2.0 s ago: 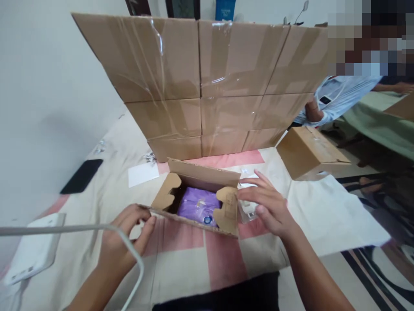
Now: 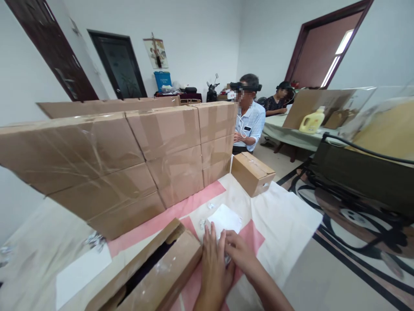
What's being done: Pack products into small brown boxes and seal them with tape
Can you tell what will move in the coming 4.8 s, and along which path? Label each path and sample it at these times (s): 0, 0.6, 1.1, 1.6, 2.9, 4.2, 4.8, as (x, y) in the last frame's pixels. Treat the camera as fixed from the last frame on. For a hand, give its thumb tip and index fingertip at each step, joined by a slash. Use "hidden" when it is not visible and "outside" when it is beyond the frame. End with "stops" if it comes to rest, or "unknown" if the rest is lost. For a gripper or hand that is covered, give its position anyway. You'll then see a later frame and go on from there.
small brown box with purple pack: (150, 275) (150, 275) (150, 275) (150, 275) (150, 275) (150, 275) (152, 288)
strip of clear tape: hidden hidden hidden hidden (226, 269) (224, 282) (157, 270)
left hand: (225, 252)/(223, 229) (229, 252)/(213, 227) stops
right hand: (219, 243)/(221, 251) (230, 264)/(241, 282) (229, 257)/(233, 279) (232, 264)/(232, 286) (229, 268)/(236, 293) outside (178, 250)/(169, 224)

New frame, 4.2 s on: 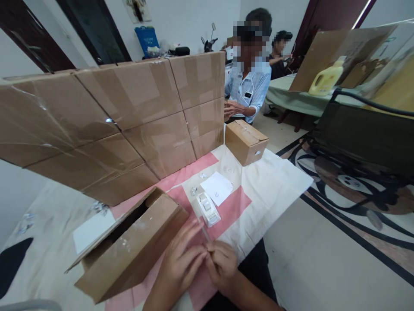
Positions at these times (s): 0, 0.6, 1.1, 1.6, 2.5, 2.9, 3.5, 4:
small brown box with purple pack: (133, 246) (141, 239) (136, 258) (133, 248) (129, 256) (132, 254) (171, 229) (259, 161)
strip of clear tape: (206, 233) (137, 225) (139, 233) (132, 230) (135, 233) hidden hidden hidden
left hand: (198, 251)/(204, 253) (115, 241)/(119, 250) (95, 269)/(106, 281) (107, 238)/(103, 246) (136, 217)/(129, 208) (134, 212)/(136, 215) unknown
right hand: (207, 254)/(206, 266) (158, 210)/(145, 188) (163, 204)/(153, 178) (167, 209)/(154, 189) (156, 221)/(144, 205) (151, 231)/(151, 195) (218, 266)/(221, 217) (262, 171)/(280, 167)

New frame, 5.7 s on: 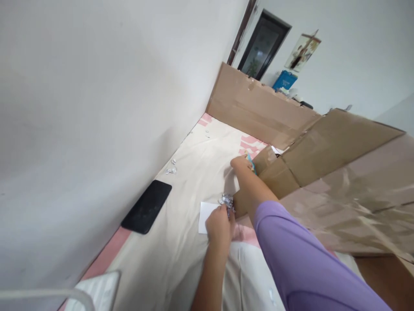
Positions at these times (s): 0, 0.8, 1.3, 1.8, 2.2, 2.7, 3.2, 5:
long brown cardboard box: hidden hidden (236, 146) outside outside outside outside outside
blue and yellow snack packet: (250, 164) (201, 196) (196, 194) outside hidden outside outside hidden
left hand: (228, 210)/(227, 211) (206, 194)/(198, 190) (197, 191)/(189, 188) unknown
right hand: (232, 165)/(238, 161) (228, 135)/(232, 132) (224, 136)/(227, 134) outside outside unknown

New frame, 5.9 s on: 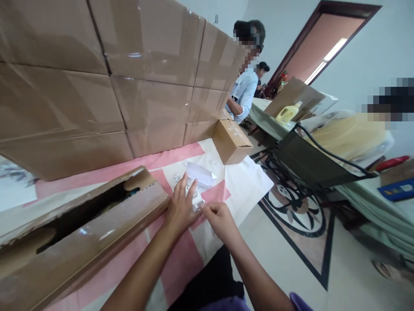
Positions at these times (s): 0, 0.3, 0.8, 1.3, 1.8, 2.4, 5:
long brown cardboard box: (84, 238) (84, 238) (84, 238) (84, 238) (99, 227) (108, 217) (258, 175)
strip of clear tape: hidden hidden (205, 215) (215, 217) (111, 201) (116, 198) hidden
left hand: (200, 204)/(197, 182) (198, 204)/(197, 182) (206, 217)/(211, 198) (208, 220)/(204, 226) (85, 209)/(84, 220) (109, 201)/(99, 205) unknown
right hand: (199, 205)/(203, 220) (196, 209)/(202, 223) (207, 219)/(207, 226) (212, 218)/(214, 217) (132, 211)/(124, 188) (132, 212)/(123, 189) (111, 220)/(111, 150)

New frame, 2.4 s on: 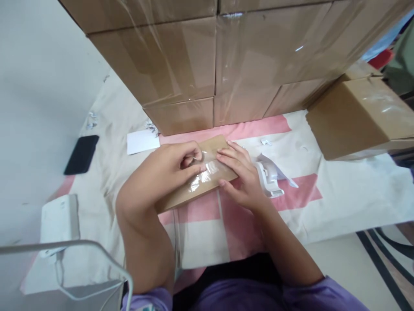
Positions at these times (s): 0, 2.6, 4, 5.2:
long brown cardboard box: (197, 175) (389, 180) stops
brown box with notched flaps: hidden (19, 136) (206, 217) (205, 251)
yellow biscuit carton: hidden hidden (111, 128) (197, 208)
left hand: (203, 166)/(196, 166) (54, 197)/(1, 160) (67, 180)/outside (196, 239)/(199, 190)
right hand: (218, 180)/(214, 158) (207, 185)/(215, 115) (277, 196)/(268, 196) (313, 299)/(237, 224)

